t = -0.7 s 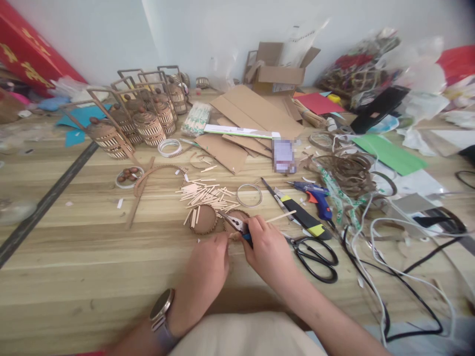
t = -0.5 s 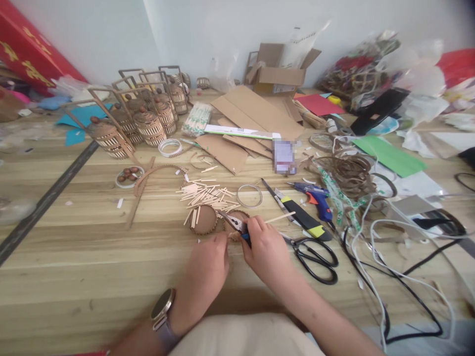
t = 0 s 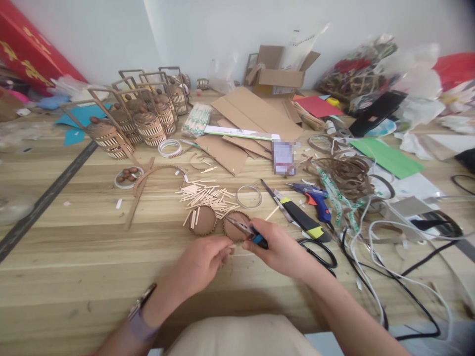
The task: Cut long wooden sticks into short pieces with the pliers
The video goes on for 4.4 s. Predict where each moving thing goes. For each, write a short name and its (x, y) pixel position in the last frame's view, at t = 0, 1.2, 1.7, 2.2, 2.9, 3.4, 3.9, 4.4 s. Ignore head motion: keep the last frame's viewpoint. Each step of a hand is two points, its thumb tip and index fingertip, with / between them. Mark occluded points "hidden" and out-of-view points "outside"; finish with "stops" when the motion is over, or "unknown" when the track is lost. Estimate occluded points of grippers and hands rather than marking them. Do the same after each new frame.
blue-handled pliers: (255, 235) hidden hidden (345, 296) (254, 242) (256, 261) (250, 253) (257, 240)
thin wooden stick with short pieces: (251, 234) (243, 222) (235, 221) (234, 219) (230, 215) (238, 215) (226, 208) (222, 210)
left hand: (227, 245)/(230, 259) (241, 235)/(236, 253) (239, 234)/(237, 249) (240, 232)/(239, 242) (243, 228)/(242, 236) (248, 237)/(247, 248) (238, 228)/(238, 236) (234, 222)/(237, 230)

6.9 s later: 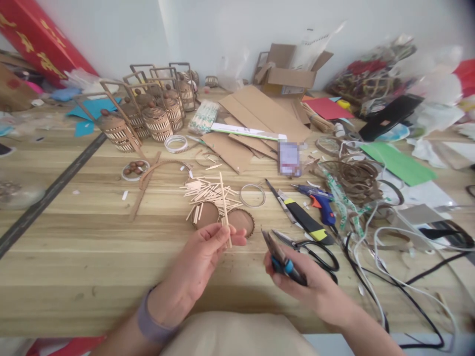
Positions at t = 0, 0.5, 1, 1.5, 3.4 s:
blue-handled pliers: (281, 260) (256, 238) (259, 239) (273, 265) (259, 259)
thin wooden stick with short pieces: (226, 212) (234, 216) (236, 220) (247, 235) (251, 243)
left hand: (233, 224)/(237, 234) (249, 231)/(246, 236) (247, 231)/(248, 243) (251, 253)/(252, 260) (257, 256)/(258, 277)
right hand: (269, 274)/(270, 274) (242, 248)/(249, 236) (246, 253)/(248, 235) (276, 290)/(269, 283) (267, 283)/(258, 281)

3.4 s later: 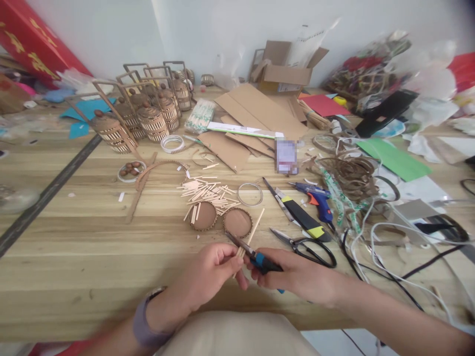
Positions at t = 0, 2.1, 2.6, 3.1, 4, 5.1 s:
blue-handled pliers: (256, 258) (251, 232) (246, 230) (252, 226) (244, 239) (270, 253)
thin wooden stick with short pieces: (248, 242) (238, 239) (233, 237) (237, 234) (235, 250) (231, 237)
left hand: (254, 255)/(255, 276) (223, 245)/(231, 249) (218, 246)/(227, 251) (224, 240)/(227, 252) (251, 250)/(238, 262) (240, 239)/(239, 247)
right hand: (264, 282)/(256, 279) (247, 235)/(252, 234) (245, 235)/(250, 233) (251, 231)/(251, 230) (246, 246)/(234, 237) (264, 269)/(262, 266)

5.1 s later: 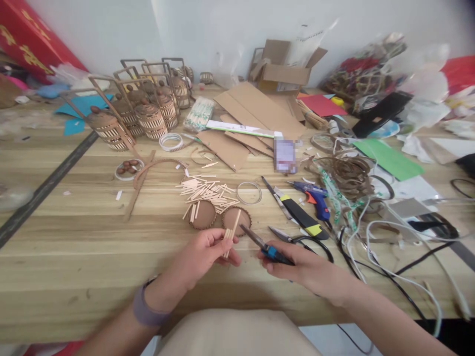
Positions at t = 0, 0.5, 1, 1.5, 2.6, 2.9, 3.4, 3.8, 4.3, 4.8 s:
blue-handled pliers: (269, 251) (260, 252) (255, 252) (254, 252) (254, 254) (253, 251) (244, 236) (236, 230) (229, 224) (227, 220)
thin wooden stick with short pieces: (231, 235) (235, 240) (239, 245) (239, 244) (240, 245) (240, 244) (230, 242) (226, 235) (221, 230) (219, 225)
left hand: (240, 238)/(239, 245) (243, 244)/(242, 255) (249, 248)/(249, 263) (249, 248)/(248, 266) (248, 246)/(241, 268) (249, 244)/(241, 261) (226, 245)/(233, 250) (212, 243)/(224, 241) (203, 240)/(214, 238) (204, 236)/(214, 236)
right hand: (263, 266)/(261, 264) (262, 271)/(252, 265) (257, 273)/(247, 266) (259, 272)/(250, 269) (260, 278)/(250, 269) (256, 274)/(247, 266) (251, 244)/(243, 233) (234, 235)/(240, 232) (230, 230)/(233, 226) (229, 227)/(230, 222)

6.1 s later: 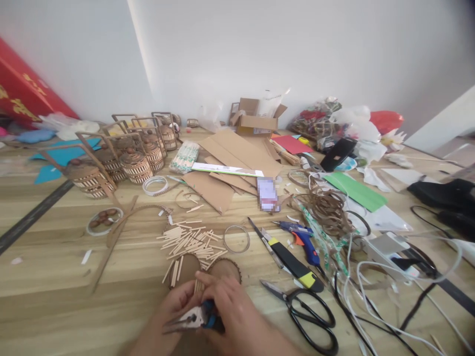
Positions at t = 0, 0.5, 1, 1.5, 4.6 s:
blue-handled pliers: (203, 315) (207, 316) (213, 318) (247, 255) (348, 250)
left hand: (210, 293)/(208, 305) (214, 300)/(211, 308) (210, 286)/(209, 300) (190, 241)/(194, 238) (197, 296)/(199, 301)
right hand: (205, 328)/(199, 304) (209, 324)/(200, 303) (214, 315)/(207, 303) (244, 260)/(238, 250) (334, 252)/(338, 255)

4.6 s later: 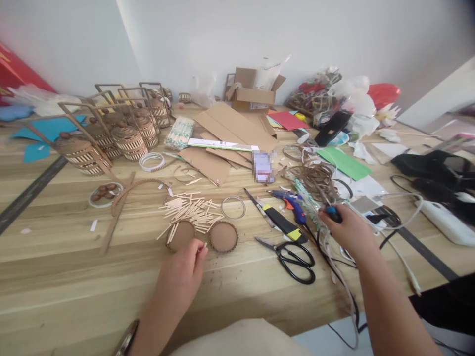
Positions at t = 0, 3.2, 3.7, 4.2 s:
blue-handled pliers: (332, 211) (249, 233) stops
right hand: (320, 212)/(323, 215) (200, 207)/(190, 214) (200, 200)/(191, 203) (190, 154)/(192, 149)

